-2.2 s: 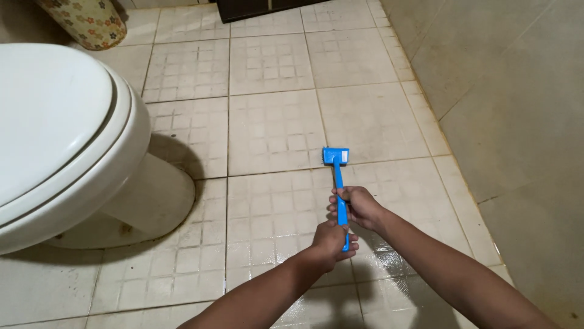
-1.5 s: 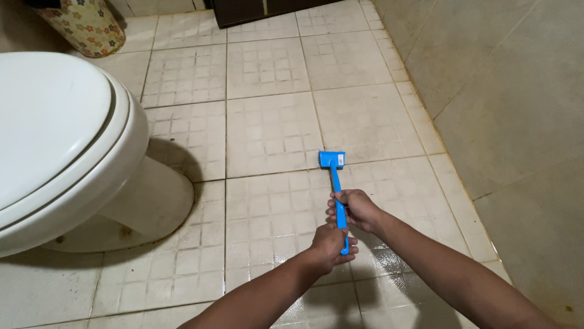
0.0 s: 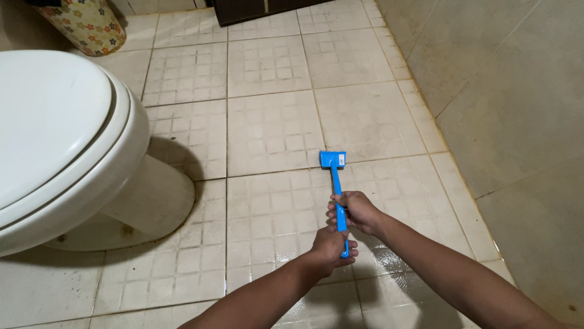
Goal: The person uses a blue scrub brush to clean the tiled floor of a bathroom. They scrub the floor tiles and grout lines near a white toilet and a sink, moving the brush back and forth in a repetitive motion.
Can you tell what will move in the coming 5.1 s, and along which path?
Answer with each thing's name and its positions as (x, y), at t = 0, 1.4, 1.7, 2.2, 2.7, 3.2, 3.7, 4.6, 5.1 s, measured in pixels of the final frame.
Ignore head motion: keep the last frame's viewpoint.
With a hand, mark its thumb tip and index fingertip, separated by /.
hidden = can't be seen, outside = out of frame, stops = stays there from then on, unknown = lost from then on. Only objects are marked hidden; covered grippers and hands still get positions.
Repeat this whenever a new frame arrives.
blue long-handled scrub brush: (338, 191) (281, 225) (259, 246) (257, 229) (256, 245) (264, 285) (251, 273) (250, 254) (241, 265)
left hand: (345, 231)/(348, 232) (308, 262)/(310, 258) (294, 275)/(294, 269) (282, 266)/(287, 267) (279, 301)/(283, 301) (283, 275)/(286, 276) (284, 278)/(285, 275) (295, 318)/(289, 311) (308, 300)/(289, 284)
right hand: (337, 196)/(331, 199) (281, 227)/(278, 235) (258, 250)/(262, 260) (255, 231)/(254, 238) (253, 252)/(256, 259) (262, 296)/(266, 303) (249, 280)/(255, 286) (249, 260)/(253, 267) (242, 269)/(246, 277)

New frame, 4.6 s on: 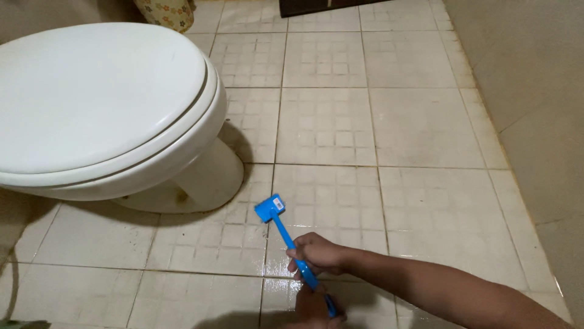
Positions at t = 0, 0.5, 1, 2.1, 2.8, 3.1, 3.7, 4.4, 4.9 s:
blue long-handled scrub brush: (289, 244) (280, 253) (278, 247) (294, 227) (294, 222) (300, 218) (292, 222) stops
left hand: (326, 316)/(320, 307) (340, 301)/(322, 281) (328, 313)/(311, 297) (315, 264)/(319, 269) (316, 260)/(322, 261) (312, 259)/(316, 258) (309, 258)/(312, 258) (310, 260)/(314, 258) (312, 252)/(315, 253)
right hand: (290, 249)/(292, 256) (282, 256)/(285, 265) (279, 251)/(281, 258) (293, 230)/(292, 238) (295, 225)/(291, 230) (301, 224)/(294, 225) (294, 230)/(287, 229) (291, 234)/(286, 233) (294, 228)/(290, 226)

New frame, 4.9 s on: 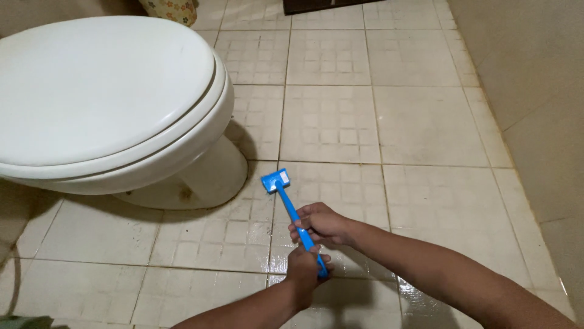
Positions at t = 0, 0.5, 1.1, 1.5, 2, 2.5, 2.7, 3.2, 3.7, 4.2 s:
blue long-handled scrub brush: (292, 213) (314, 196) (313, 197) (313, 199) (312, 200) (307, 207) (322, 200) (332, 214) (342, 225) (361, 226)
left hand: (316, 244)/(319, 245) (320, 234)/(325, 232) (322, 235)/(326, 235) (321, 237)/(325, 238) (321, 238)/(322, 238) (321, 241)/(327, 245) (324, 234)/(330, 237) (335, 247)/(338, 250) (349, 265)/(353, 266) (354, 263)/(360, 269)
right hand: (298, 220)/(294, 219) (314, 202)/(310, 200) (313, 206)/(314, 195) (313, 206)/(311, 204) (313, 209)/(313, 210) (309, 212)/(303, 213) (319, 204)/(315, 206) (330, 213)/(325, 218) (341, 227)/(335, 230) (358, 230)/(352, 233)

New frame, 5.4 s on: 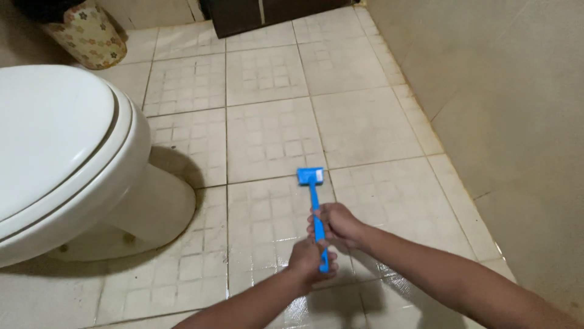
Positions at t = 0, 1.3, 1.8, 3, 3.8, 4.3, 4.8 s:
blue long-handled scrub brush: (317, 210) (301, 193) (299, 189) (298, 188) (288, 183) (281, 186) (289, 183)
left hand: (323, 244)/(327, 244) (304, 226)/(310, 226) (302, 225)/(305, 228) (303, 221)/(308, 221) (303, 212)/(307, 213) (297, 214)/(301, 214) (289, 211)/(294, 213)
right hand: (316, 212)/(310, 214) (301, 192)/(295, 197) (299, 189)/(293, 193) (297, 188)/(292, 192) (292, 179)/(286, 186) (282, 183)/(278, 190) (289, 180)/(283, 187)

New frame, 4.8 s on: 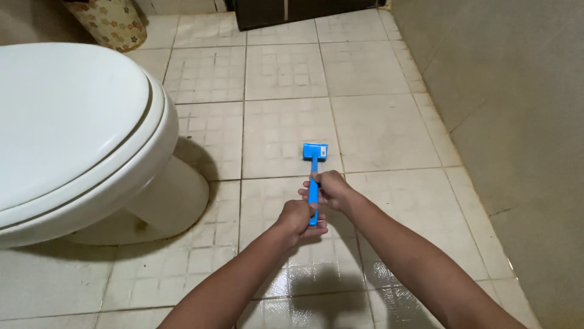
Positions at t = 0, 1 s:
blue long-handled scrub brush: (314, 177) (360, 175)
left hand: (313, 205)/(318, 208) (358, 201)/(362, 205)
right hand: (314, 174)/(307, 181) (360, 170)/(352, 177)

